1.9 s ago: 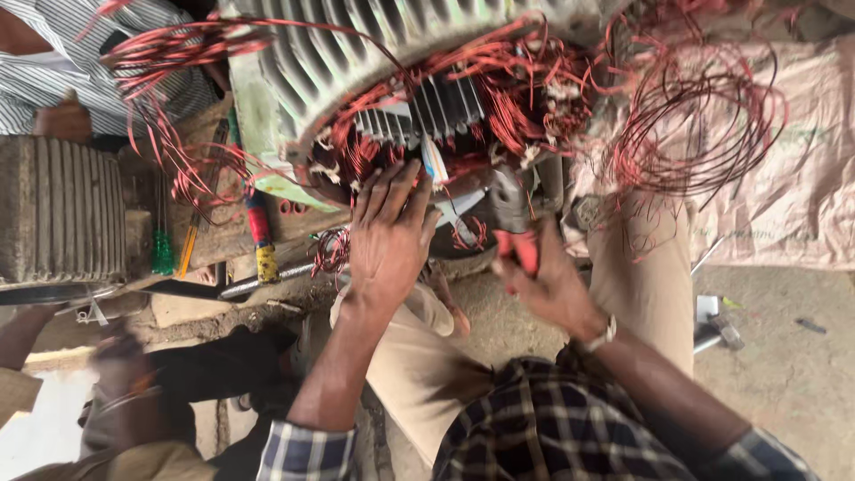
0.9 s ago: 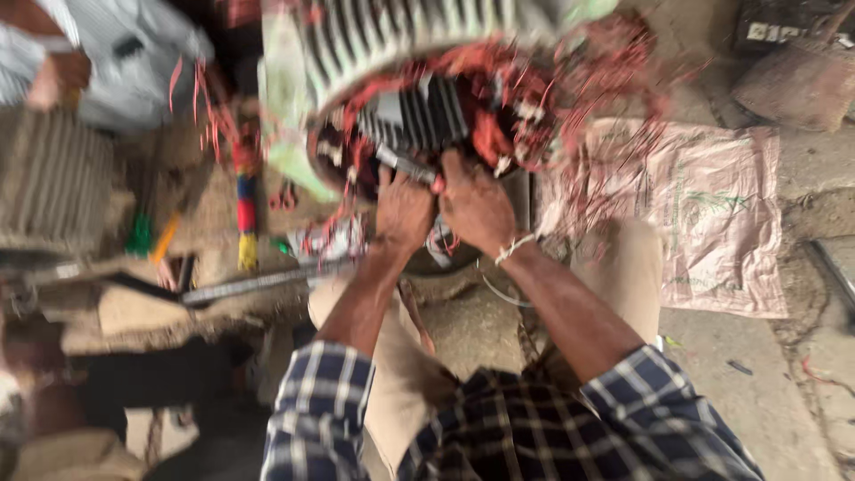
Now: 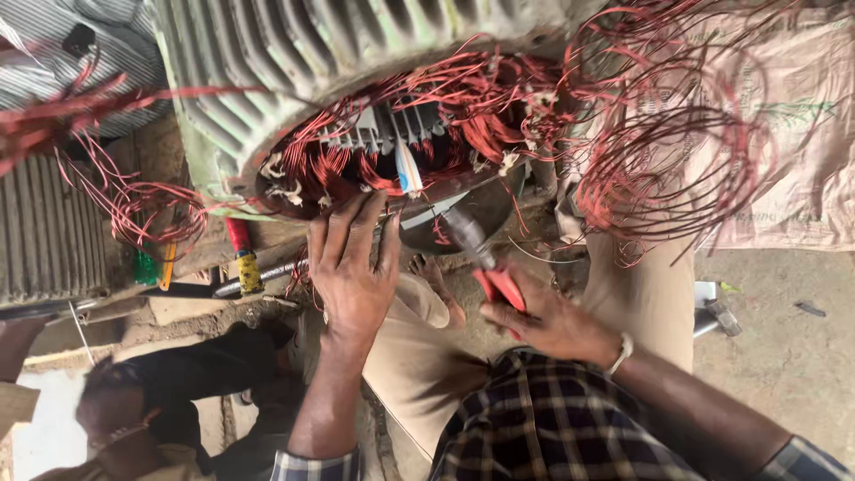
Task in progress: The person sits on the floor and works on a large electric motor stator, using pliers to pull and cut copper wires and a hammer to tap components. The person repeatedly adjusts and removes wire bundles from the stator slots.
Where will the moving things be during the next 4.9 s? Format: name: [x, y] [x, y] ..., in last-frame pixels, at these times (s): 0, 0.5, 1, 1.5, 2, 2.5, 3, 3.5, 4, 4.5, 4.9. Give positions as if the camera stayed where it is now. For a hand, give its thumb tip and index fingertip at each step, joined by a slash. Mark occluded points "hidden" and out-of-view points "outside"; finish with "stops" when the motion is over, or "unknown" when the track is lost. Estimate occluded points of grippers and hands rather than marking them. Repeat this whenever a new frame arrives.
red-handled pliers: [486, 265] [430, 225] [423, 209] [424, 211] [429, 214] [424, 204] [418, 204] [495, 221] [480, 215] [417, 165] [712, 148]
left hand: [394, 221]/[381, 191] [391, 217]/[395, 176] [391, 206]/[401, 161] [389, 211]/[400, 165] [400, 222]/[405, 170] [391, 201]/[400, 153] [401, 202]/[400, 154] [448, 205]/[434, 151] [449, 171]/[443, 146] [461, 180]/[440, 136] [451, 177]/[444, 139]
right hand: [486, 313]/[490, 276] [445, 267]/[424, 232] [446, 214]/[420, 220] [447, 234]/[423, 254] [439, 234]/[419, 244] [438, 218]/[414, 232] [415, 212]/[403, 232] [493, 273]/[502, 258] [481, 271]/[479, 223] [431, 186]/[414, 186] [692, 179]/[689, 167]

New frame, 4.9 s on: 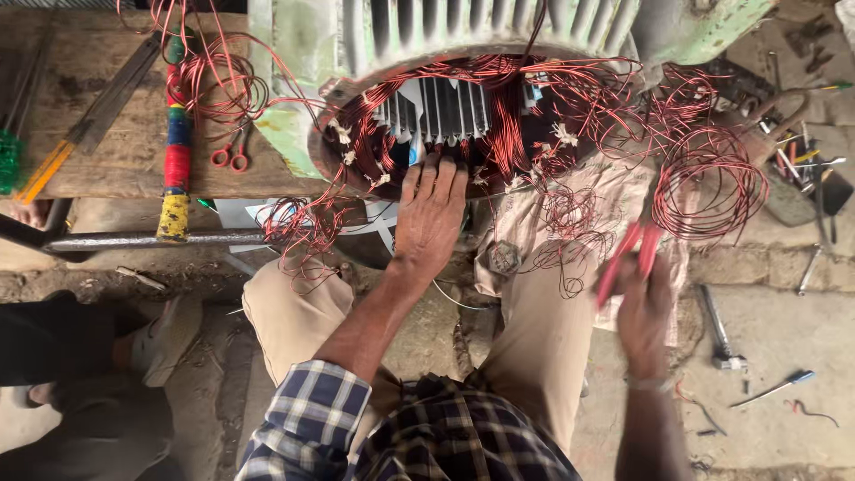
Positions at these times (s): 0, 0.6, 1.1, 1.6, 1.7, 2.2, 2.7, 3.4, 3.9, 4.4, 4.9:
red-handled pliers: [641, 243] [636, 211] [645, 220] [644, 216] [644, 216] [643, 216] [657, 306] [455, 90] [460, 80] [454, 87] [456, 93]
left hand: [449, 205]/[457, 171] [464, 166]/[414, 126] [485, 120]/[469, 95] [468, 195]/[464, 173] [468, 195]/[464, 173] [472, 198]/[470, 174] [484, 205]/[472, 171] [477, 211]/[476, 162] [468, 195]/[476, 157] stops
right hand: [627, 260]/[621, 254] [622, 240]/[615, 237] [632, 241]/[624, 239] [634, 240]/[625, 244] [634, 237]/[628, 242] [634, 237]/[626, 232] [615, 339]/[636, 304] [461, 67]/[471, 60] [476, 65]/[472, 45] [459, 71]/[453, 60] [465, 74]/[464, 60]

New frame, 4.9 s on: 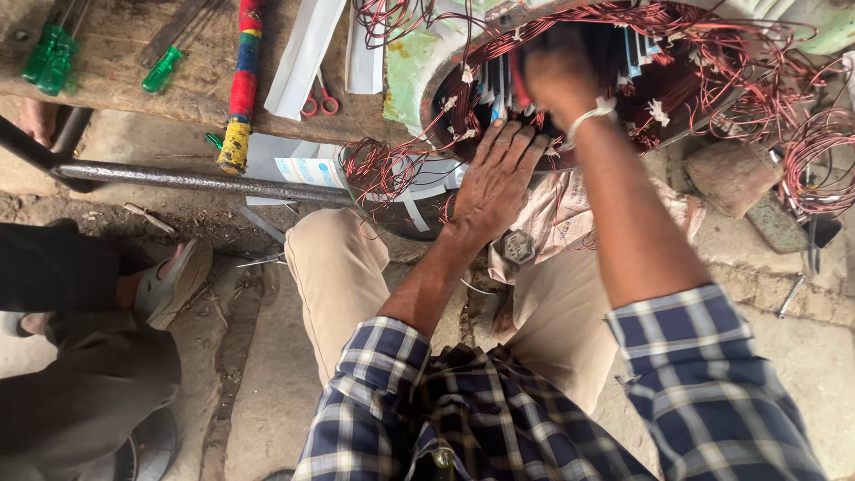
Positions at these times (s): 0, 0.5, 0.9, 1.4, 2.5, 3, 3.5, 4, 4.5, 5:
red-handled pliers: [521, 69] [523, 65] [526, 67] [536, 90] [560, 127] [541, 152] [548, 174] [500, 236] [504, 205] [510, 204]
left hand: [523, 177]/[540, 133] [521, 180]/[539, 134] [520, 176]/[541, 135] [523, 189]/[539, 137] [515, 224]/[525, 171] [466, 299]/[472, 273] [454, 290]/[460, 269] [500, 228]/[513, 200] [478, 189]/[515, 155] [484, 188]/[514, 147]
right hand: [537, 52]/[535, 39] [535, 47]/[536, 39] [535, 59]/[528, 56] [561, 93]/[548, 70] [577, 140]/[570, 104] [566, 177]/[555, 142] [544, 227]/[559, 199] [509, 274]/[492, 267] [522, 227]/[484, 226] [524, 216]/[496, 225]

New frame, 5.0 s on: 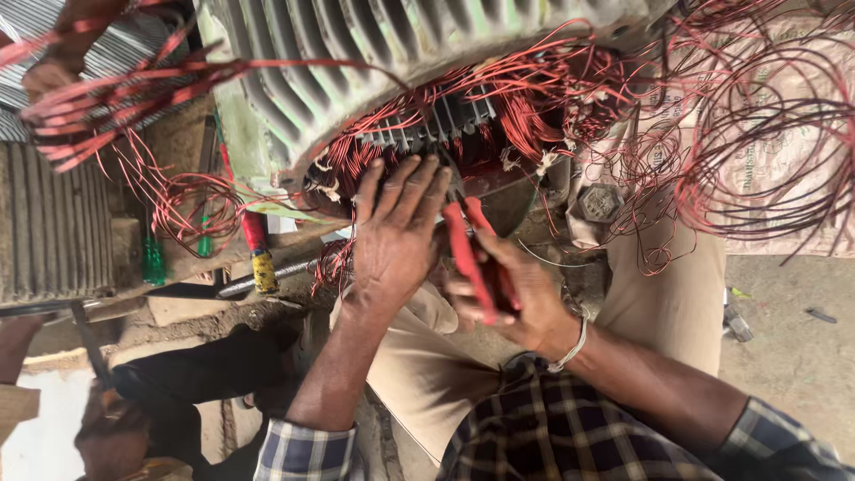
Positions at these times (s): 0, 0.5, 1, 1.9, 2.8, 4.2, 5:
red-handled pliers: [466, 224] [461, 214] [459, 212] [468, 265] [434, 228] [455, 235] [449, 221]
left hand: [436, 218]/[442, 166] [428, 209]/[437, 162] [426, 205]/[432, 157] [433, 233]/[443, 173] [453, 225]/[457, 208] [423, 225]/[435, 181] [428, 210]/[428, 164]
right hand: [486, 230]/[459, 253] [482, 231]/[456, 243] [476, 219]/[452, 241] [484, 275]/[485, 236] [473, 245]/[475, 205] [468, 248]/[456, 274] [465, 238]/[443, 252]

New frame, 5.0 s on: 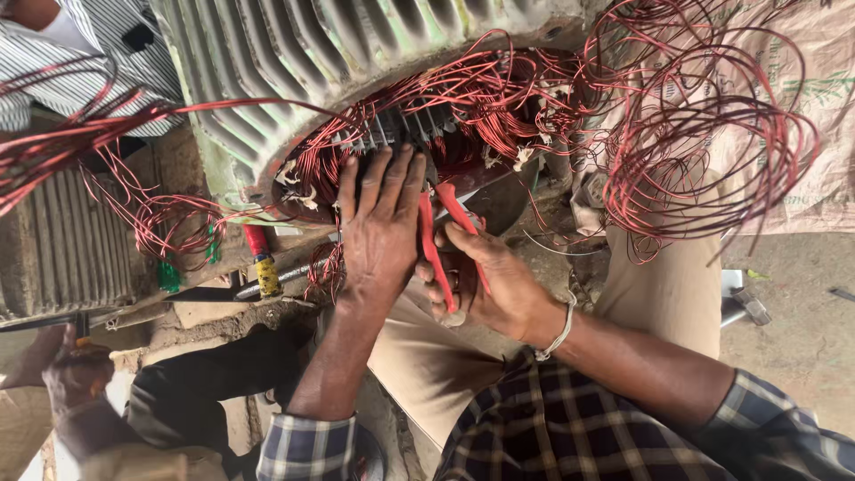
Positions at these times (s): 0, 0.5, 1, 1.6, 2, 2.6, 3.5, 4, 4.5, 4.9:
red-handled pliers: [438, 208] [442, 193] [453, 214] [426, 188] [487, 270] [453, 210] [446, 212] [439, 204] [451, 201] [490, 202]
left hand: [419, 199]/[415, 153] [420, 179]/[414, 126] [429, 199]/[432, 149] [430, 192]/[423, 164] [433, 204]/[433, 161] [425, 212]/[421, 168] [419, 209]/[423, 163] [415, 199]/[419, 155] [429, 175]/[428, 128] [428, 208]/[417, 170]
right hand: [454, 225]/[435, 240] [443, 212]/[433, 222] [461, 216]/[460, 194] [442, 190]/[454, 164] [489, 283]/[505, 248] [485, 256]/[477, 248] [464, 231]/[452, 250] [468, 219]/[442, 235] [451, 197]/[438, 214] [485, 240]/[505, 208]

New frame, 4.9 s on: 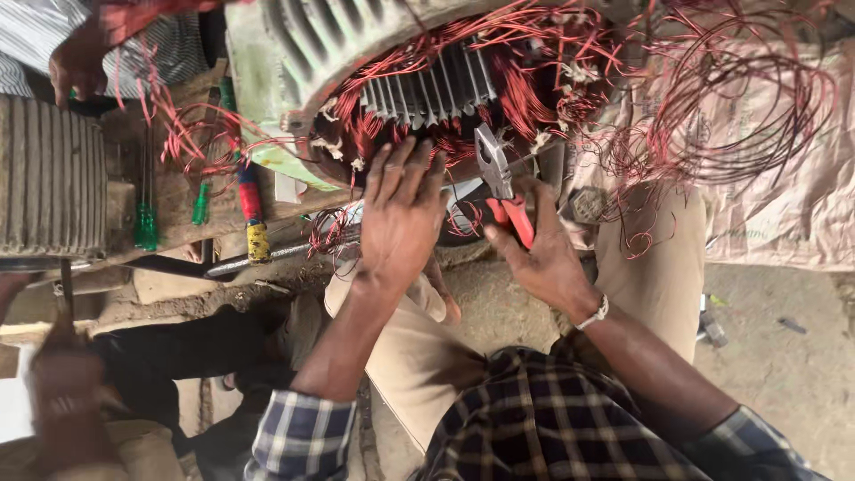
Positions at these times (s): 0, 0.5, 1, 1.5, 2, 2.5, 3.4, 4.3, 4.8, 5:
red-handled pliers: [504, 192] [429, 146] [464, 207] [485, 191] [473, 186] [468, 195] [466, 193] [465, 179] [465, 142] [463, 123]
left hand: [443, 192]/[438, 153] [436, 178]/[446, 138] [444, 206]/[460, 160] [436, 191]/[432, 158] [437, 184]/[448, 138] [440, 185]/[446, 139] [447, 165]/[457, 128] [426, 190]/[418, 149] [518, 285]/[512, 262] [520, 290]/[515, 268]
right hand: [495, 228]/[517, 200] [457, 174]/[464, 148] [471, 226]/[482, 205] [502, 245]/[499, 244] [499, 208]/[472, 223] [490, 211]/[475, 232] [481, 202]/[469, 229] [483, 199]/[471, 201] [479, 164]/[471, 117] [474, 143]/[459, 93]

